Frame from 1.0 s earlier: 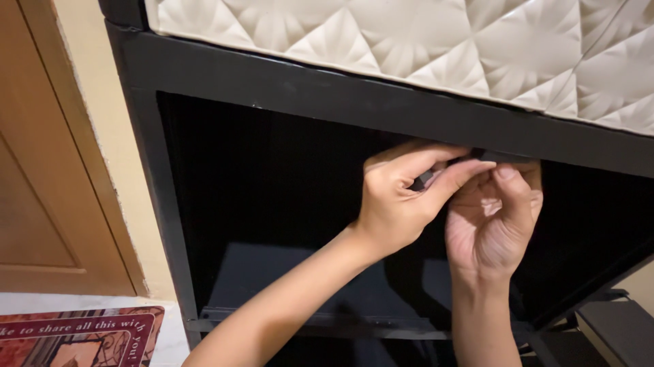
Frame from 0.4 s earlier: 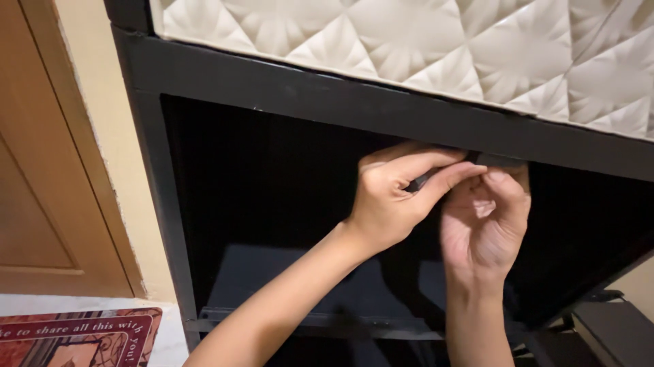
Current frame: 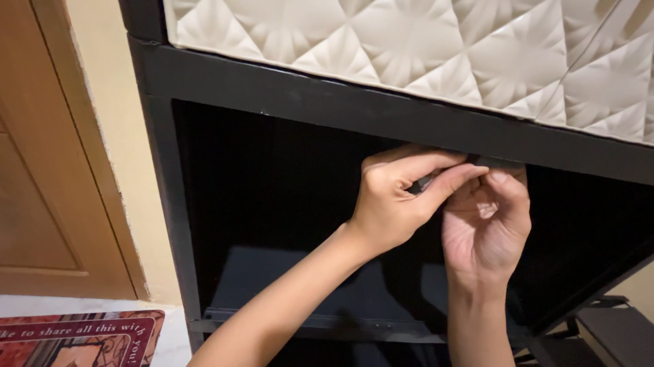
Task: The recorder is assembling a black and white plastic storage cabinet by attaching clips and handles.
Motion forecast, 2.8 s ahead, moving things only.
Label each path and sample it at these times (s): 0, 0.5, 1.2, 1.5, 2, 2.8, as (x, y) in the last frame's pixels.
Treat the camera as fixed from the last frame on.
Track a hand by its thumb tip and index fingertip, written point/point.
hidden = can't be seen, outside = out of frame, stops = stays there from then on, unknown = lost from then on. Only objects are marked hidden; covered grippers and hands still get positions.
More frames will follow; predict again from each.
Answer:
black plastic clip: (496, 163) (498, 163) (495, 164) (491, 166) (488, 169) (467, 166)
black plastic clip: (417, 187) (413, 190) (410, 187) (412, 191) (408, 192) (390, 191)
left hand: (467, 170)/(465, 155) (464, 167)/(451, 153) (462, 164)/(457, 146) (464, 167)/(466, 154) (459, 167)/(463, 158) (449, 170)/(437, 155)
right hand: (498, 173)/(504, 151) (500, 173)/(507, 158) (513, 177)/(506, 153) (521, 172)/(502, 161) (508, 178)/(500, 173) (484, 171)/(482, 163)

